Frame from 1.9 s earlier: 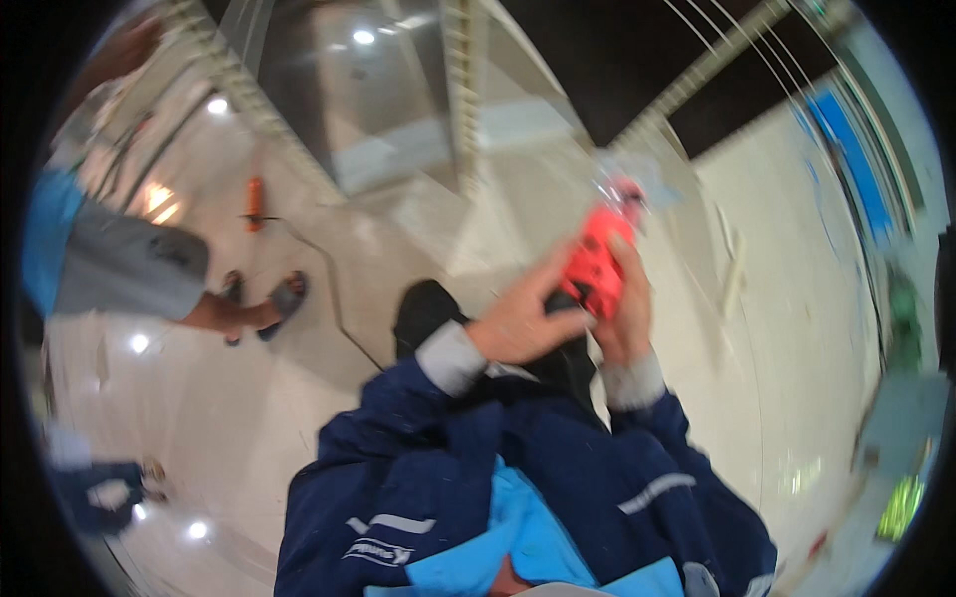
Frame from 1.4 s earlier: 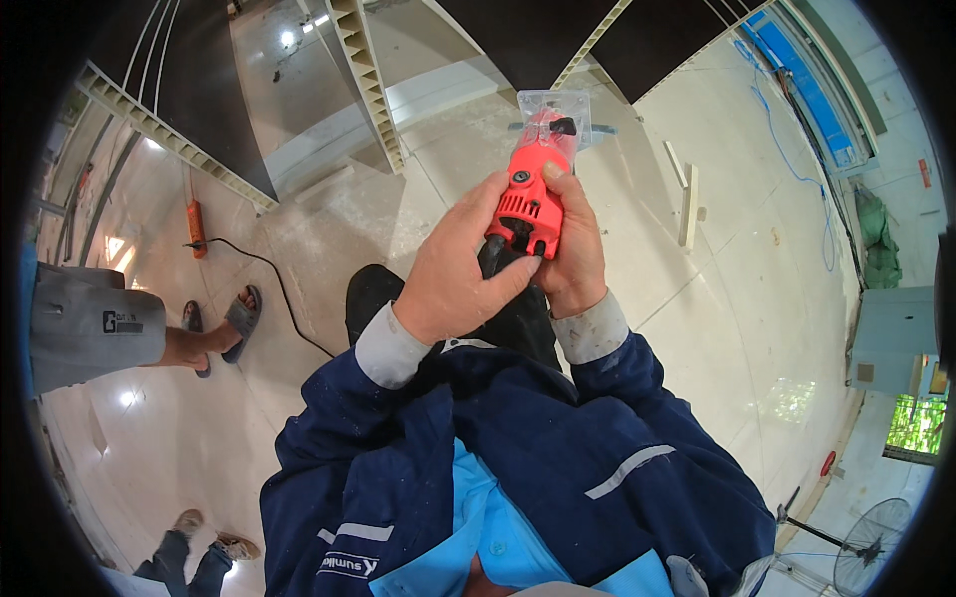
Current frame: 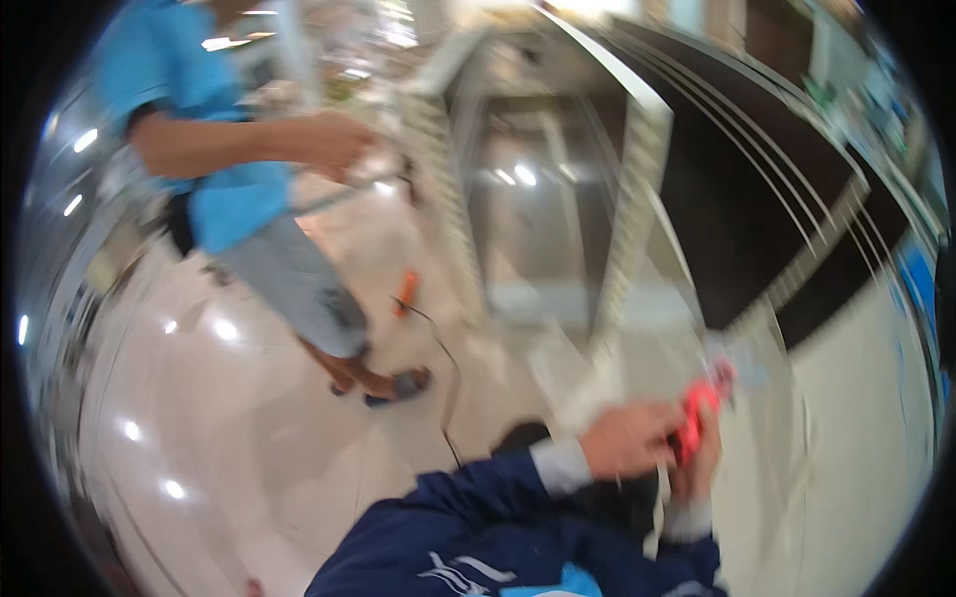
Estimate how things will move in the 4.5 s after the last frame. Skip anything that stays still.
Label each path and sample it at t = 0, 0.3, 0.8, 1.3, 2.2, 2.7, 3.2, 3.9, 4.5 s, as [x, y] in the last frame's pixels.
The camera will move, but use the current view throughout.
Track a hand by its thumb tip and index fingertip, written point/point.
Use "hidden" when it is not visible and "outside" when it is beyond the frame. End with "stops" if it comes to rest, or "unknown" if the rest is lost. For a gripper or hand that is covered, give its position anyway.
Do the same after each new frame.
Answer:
red corded trim router: [699, 410] [707, 407] [704, 423] [692, 442] [709, 421] [713, 411] [717, 401] [737, 433] [725, 447]
left hand: [670, 462]/[682, 424] [674, 447]/[689, 400] [691, 426]/[689, 423] [692, 463]/[694, 452] [478, 472]/[468, 478] [460, 492]/[449, 497] [465, 481]/[451, 484] [420, 492]/[381, 514] [420, 498]/[381, 518]
right hand: [706, 406]/[695, 397] [725, 395]/[711, 386] [680, 437]/[711, 414] [665, 468]/[693, 433] [712, 418]/[703, 415] [687, 383]/[682, 390] [713, 393]/[713, 388] [757, 404]/[750, 410] [743, 419]/[740, 422]

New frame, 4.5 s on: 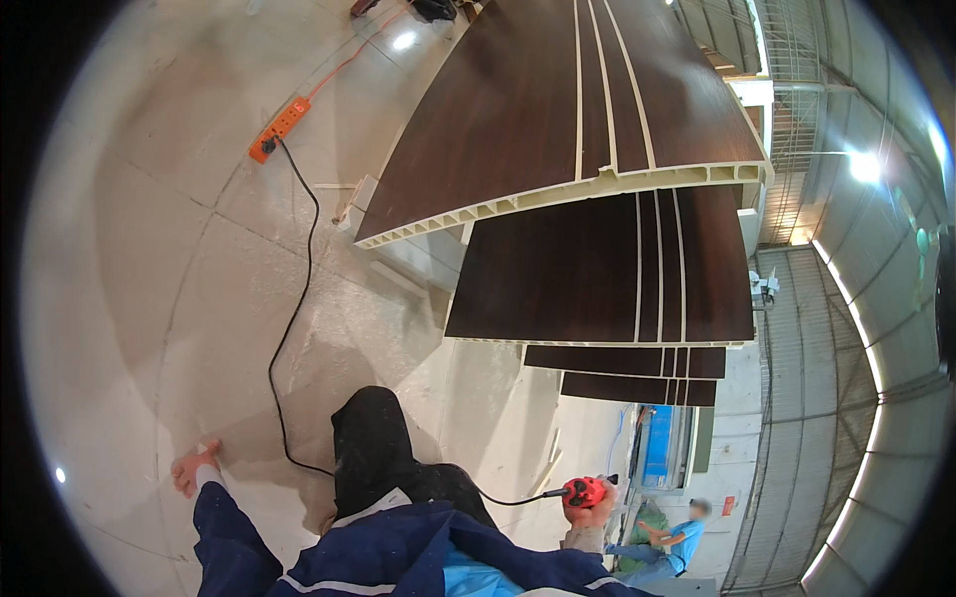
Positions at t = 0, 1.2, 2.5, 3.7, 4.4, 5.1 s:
red corded trim router: [586, 493] [625, 490] [638, 456] [625, 413] [632, 405] [660, 409]
dark brown striped hollow door panel: [605, 272] [634, 263] [660, 281] [679, 343] stops
left hand: [214, 447]/[170, 474] [630, 307]/[628, 274] [630, 336]/[626, 326] [631, 407]/[622, 404] [641, 395]/[633, 396] [670, 396]/[661, 399]
right hand: [606, 482]/[599, 480] [638, 491]/[628, 475] [639, 461]/[635, 448] [629, 419]/[624, 406] [637, 409]/[629, 399] [668, 410]/[656, 408]

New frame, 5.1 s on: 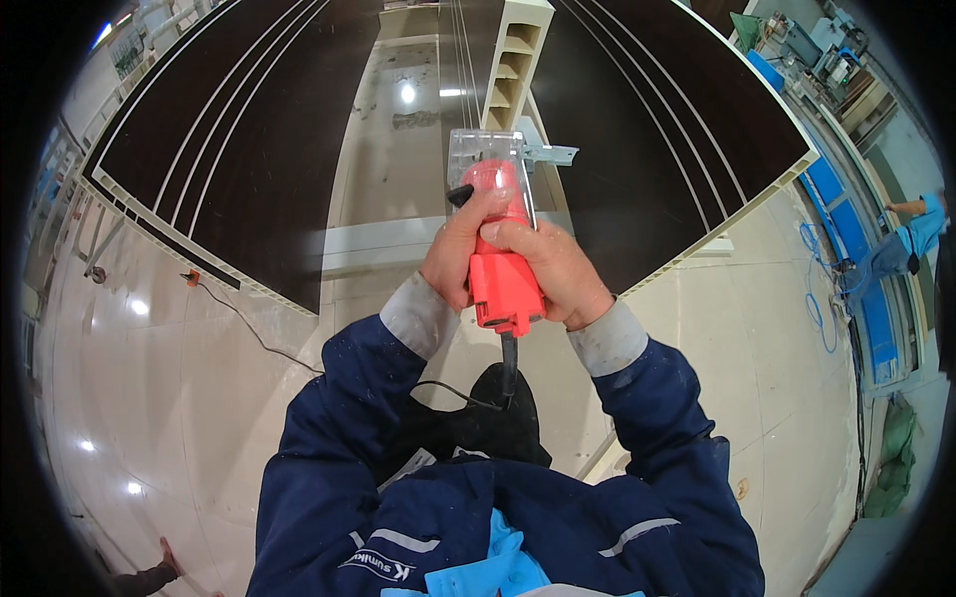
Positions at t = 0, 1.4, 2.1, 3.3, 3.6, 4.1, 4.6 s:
red corded trim router: [499, 239] [560, 375] [603, 412] [605, 407] [566, 391] [503, 373] [486, 342]
left hand: [498, 190]/[524, 211] [559, 377]/[567, 344] [464, 226]/[459, 196] [502, 250]/[497, 215] [535, 407]/[559, 388] [498, 368]/[503, 350] [489, 331]/[491, 305]
right hand: [492, 228]/[480, 243] [555, 395]/[548, 356] [601, 430]/[590, 394] [606, 428]/[583, 391] [593, 408]/[531, 398] [520, 402]/[489, 380] [482, 366]/[475, 330]

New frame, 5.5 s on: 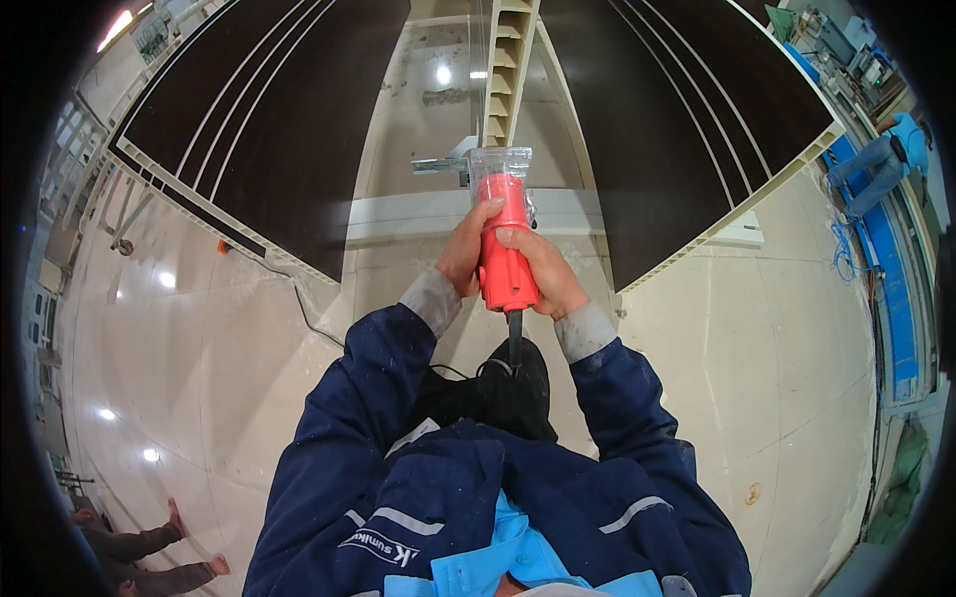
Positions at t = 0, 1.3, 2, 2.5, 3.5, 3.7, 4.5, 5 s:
red corded trim router: [503, 236] [539, 145] [582, 337] [640, 343] [657, 412] [688, 391] [700, 324] [710, 304]
dark brown striped hollow door panel: [497, 82] [497, 82] [497, 82] [498, 96] [502, 78] [496, 56] [536, 52] [536, 52]
left hand: [495, 198]/[518, 209] [524, 57]/[560, 83] [525, 344]/[536, 315] [515, 162]/[481, 125] [491, 152]/[479, 127] [493, 171]/[479, 134] [706, 302]/[705, 302] [714, 272]/[714, 284]
right hand: [505, 230]/[489, 238] [548, 92]/[514, 119] [579, 361]/[560, 326] [633, 382]/[614, 337] [648, 434]/[641, 396] [678, 410]/[671, 380] [700, 337]/[690, 317] [712, 308]/[695, 303]

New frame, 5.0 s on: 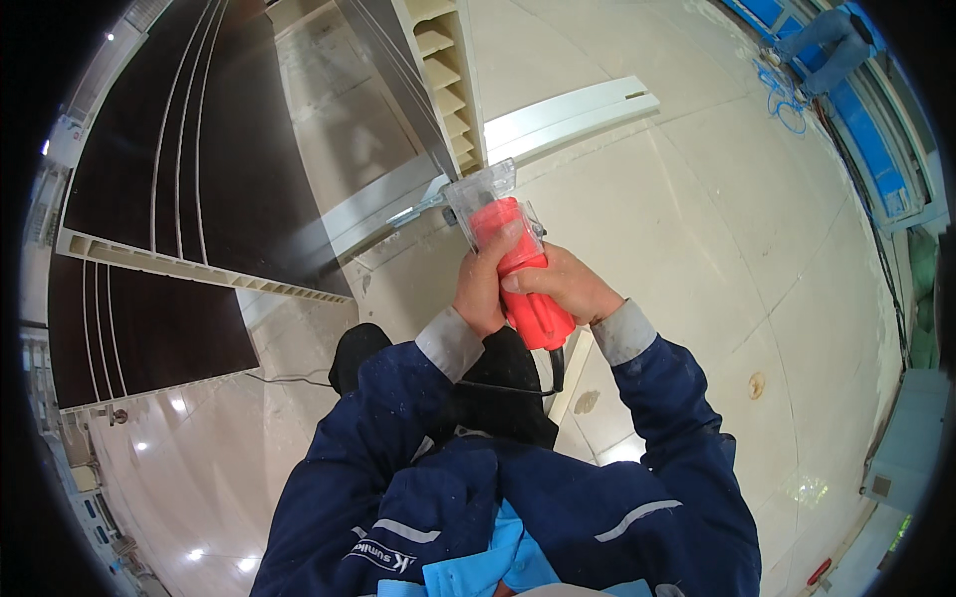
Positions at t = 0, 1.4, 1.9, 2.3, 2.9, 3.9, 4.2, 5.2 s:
red corded trim router: [518, 266] [563, 203] [557, 201] [595, 379] [616, 394] [581, 325] [566, 336] [542, 278]
left hand: [505, 223]/[525, 230] [528, 97]/[556, 117] [514, 98]/[552, 117] [549, 386]/[549, 341] [488, 228]/[486, 161] [608, 356]/[592, 322] [573, 334]/[578, 318] [544, 256]/[560, 250]
right hand: [510, 279]/[498, 273] [563, 193]/[535, 222] [564, 208]/[533, 225] [595, 402]/[575, 367] [612, 417]/[596, 386] [550, 377]/[601, 333] [556, 381]/[574, 304] [537, 308]/[539, 238]

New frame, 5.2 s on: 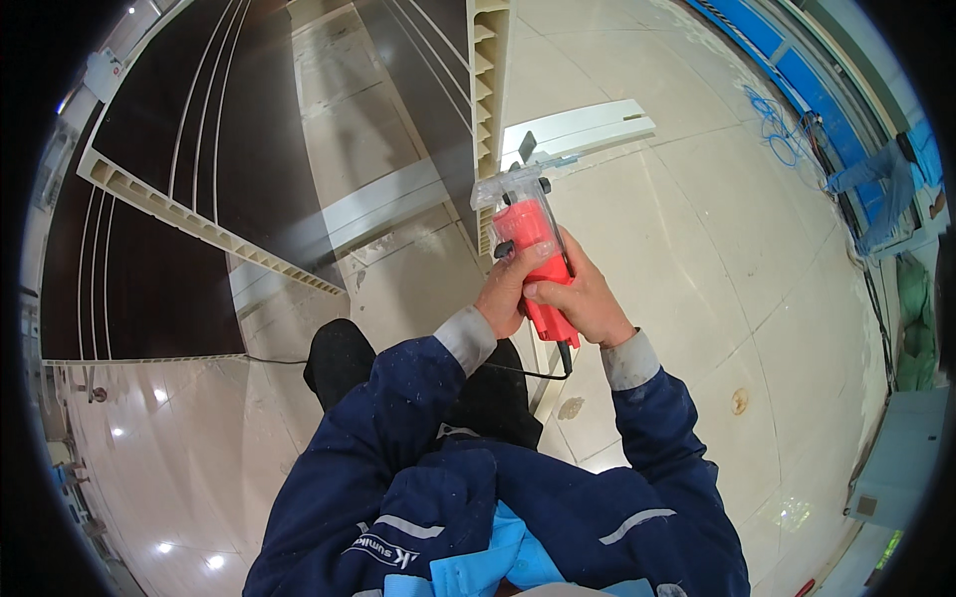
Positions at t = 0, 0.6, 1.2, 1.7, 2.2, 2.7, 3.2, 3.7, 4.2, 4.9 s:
red corded trim router: [538, 266] [518, 240] [519, 229] [508, 189] [514, 170] [503, 208] [500, 237] [557, 336] [530, 351] [355, 395]
left hand: [541, 244]/[555, 243] [516, 214]/[537, 220] [516, 193]/[541, 199] [497, 151]/[541, 153] [490, 117]/[547, 125] [485, 168]/[532, 176] [494, 216]/[522, 217] [574, 351]/[579, 319] [546, 371]/[542, 326] [362, 416]/[343, 350]
right hand: [532, 289]/[537, 228] [512, 258]/[515, 214] [513, 245]/[512, 197] [497, 201]/[504, 171] [489, 171]/[507, 147] [492, 221]/[498, 190] [494, 253]/[497, 212] [552, 372]/[578, 298] [516, 392]/[539, 312] [353, 427]/[331, 342]

